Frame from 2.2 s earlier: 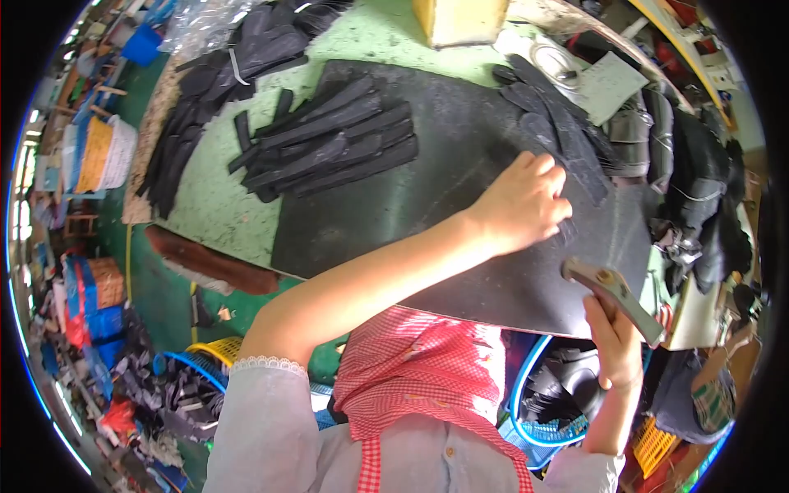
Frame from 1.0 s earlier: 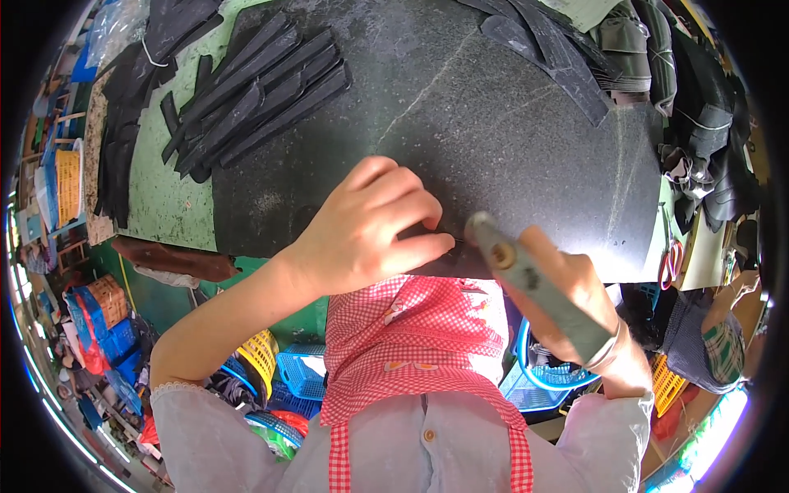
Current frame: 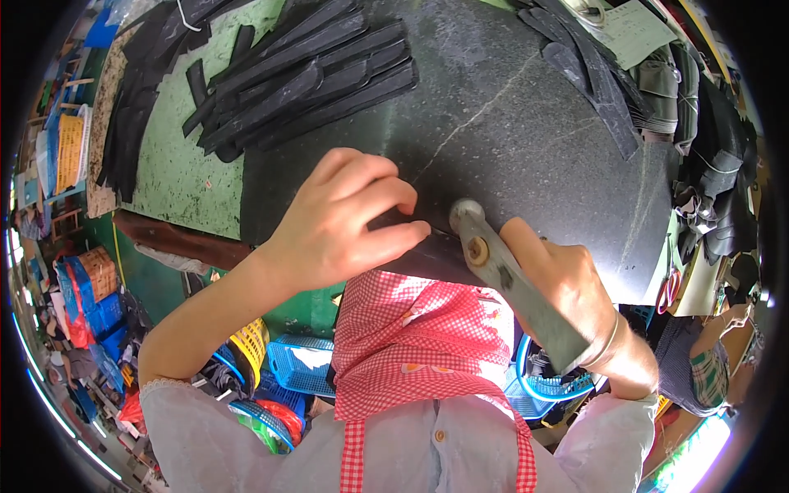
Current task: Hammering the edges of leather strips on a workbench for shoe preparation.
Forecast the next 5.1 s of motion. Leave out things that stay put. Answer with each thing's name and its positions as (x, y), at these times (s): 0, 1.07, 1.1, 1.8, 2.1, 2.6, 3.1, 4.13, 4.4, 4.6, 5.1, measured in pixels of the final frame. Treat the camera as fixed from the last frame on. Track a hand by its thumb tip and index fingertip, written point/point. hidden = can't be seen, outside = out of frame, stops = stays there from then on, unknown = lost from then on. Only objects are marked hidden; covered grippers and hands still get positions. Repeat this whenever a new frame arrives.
metal hammer: (514, 283) (464, 246) (454, 253) (415, 245) (408, 235) (460, 202) (434, 227) (456, 255) (495, 215) (455, 204) (436, 234)
black leather strip: (432, 239) (387, 222) (384, 224) (363, 218) (361, 222) (388, 219) (388, 228) (384, 223) (390, 220) (386, 220) (383, 226)
left hand: (398, 236)/(419, 227) (346, 223)/(352, 210) (348, 222)/(353, 209) (333, 225)/(335, 206) (337, 232)/(333, 224) (352, 217)/(347, 207) (352, 213)/(350, 182) (355, 208)/(355, 189) (355, 211)/(357, 202) (356, 213)/(357, 203) (355, 221)/(353, 212)
right hand: (492, 276)/(497, 258) (428, 256)/(430, 221) (425, 258)/(425, 225) (390, 247)/(395, 217) (390, 234)/(389, 206) (418, 215)/(427, 196) (410, 230)/(416, 216) (423, 277)/(431, 236) (432, 215)/(442, 198) (406, 215)/(414, 198) (411, 221)/(421, 202)

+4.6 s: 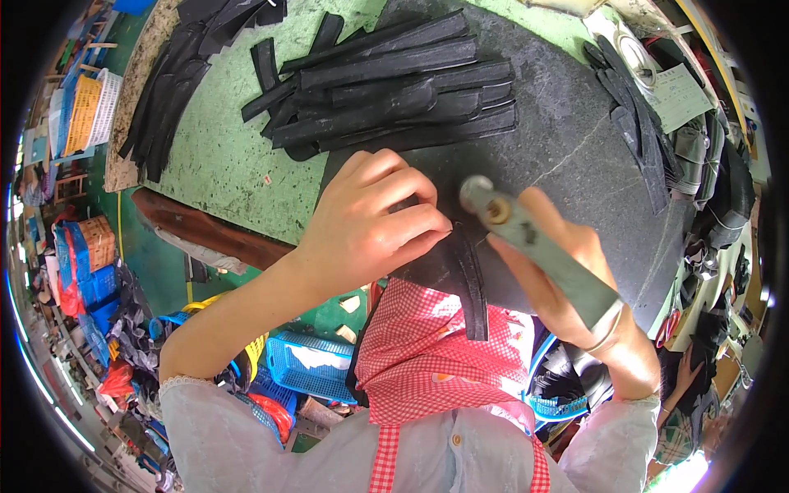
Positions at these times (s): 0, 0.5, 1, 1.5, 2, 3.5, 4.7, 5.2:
metal hammer: (540, 246) (517, 269) (527, 288) (541, 270) (513, 268) (601, 304) (565, 323) (564, 319)
black leather strip: (460, 246) (455, 251) (458, 250) (458, 246) (454, 249) (493, 270) (486, 242) (489, 256)
left hand: (427, 234)/(436, 226) (424, 242)/(431, 234) (433, 232)/(449, 209) (427, 236)/(441, 223) (423, 234)/(432, 224) (484, 291)/(505, 263) (487, 267)/(506, 262) (470, 263)/(493, 256)
right hand: (494, 249)/(505, 235) (495, 255)/(508, 239) (492, 305)/(508, 267) (505, 274)/(519, 260) (493, 280)/(498, 241) (569, 310)/(579, 294) (556, 315)/(566, 300) (546, 307)/(558, 291)

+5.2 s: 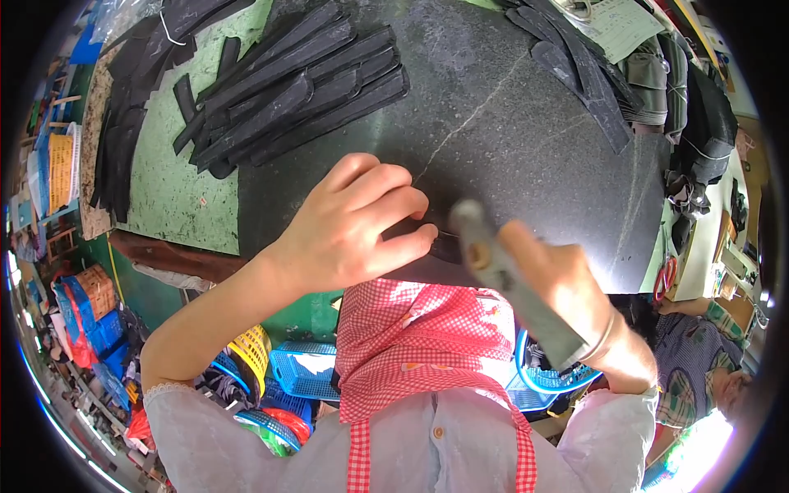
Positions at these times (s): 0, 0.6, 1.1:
metal hammer: (515, 286) (471, 279) (429, 271)
black leather strip: (419, 232) (397, 230) (365, 223)
left hand: (403, 243)/(420, 231) (367, 227)/(381, 211) (337, 219)/(343, 202)
right hand: (492, 275)/(502, 256) (456, 273)/(463, 248) (418, 258)/(421, 227)

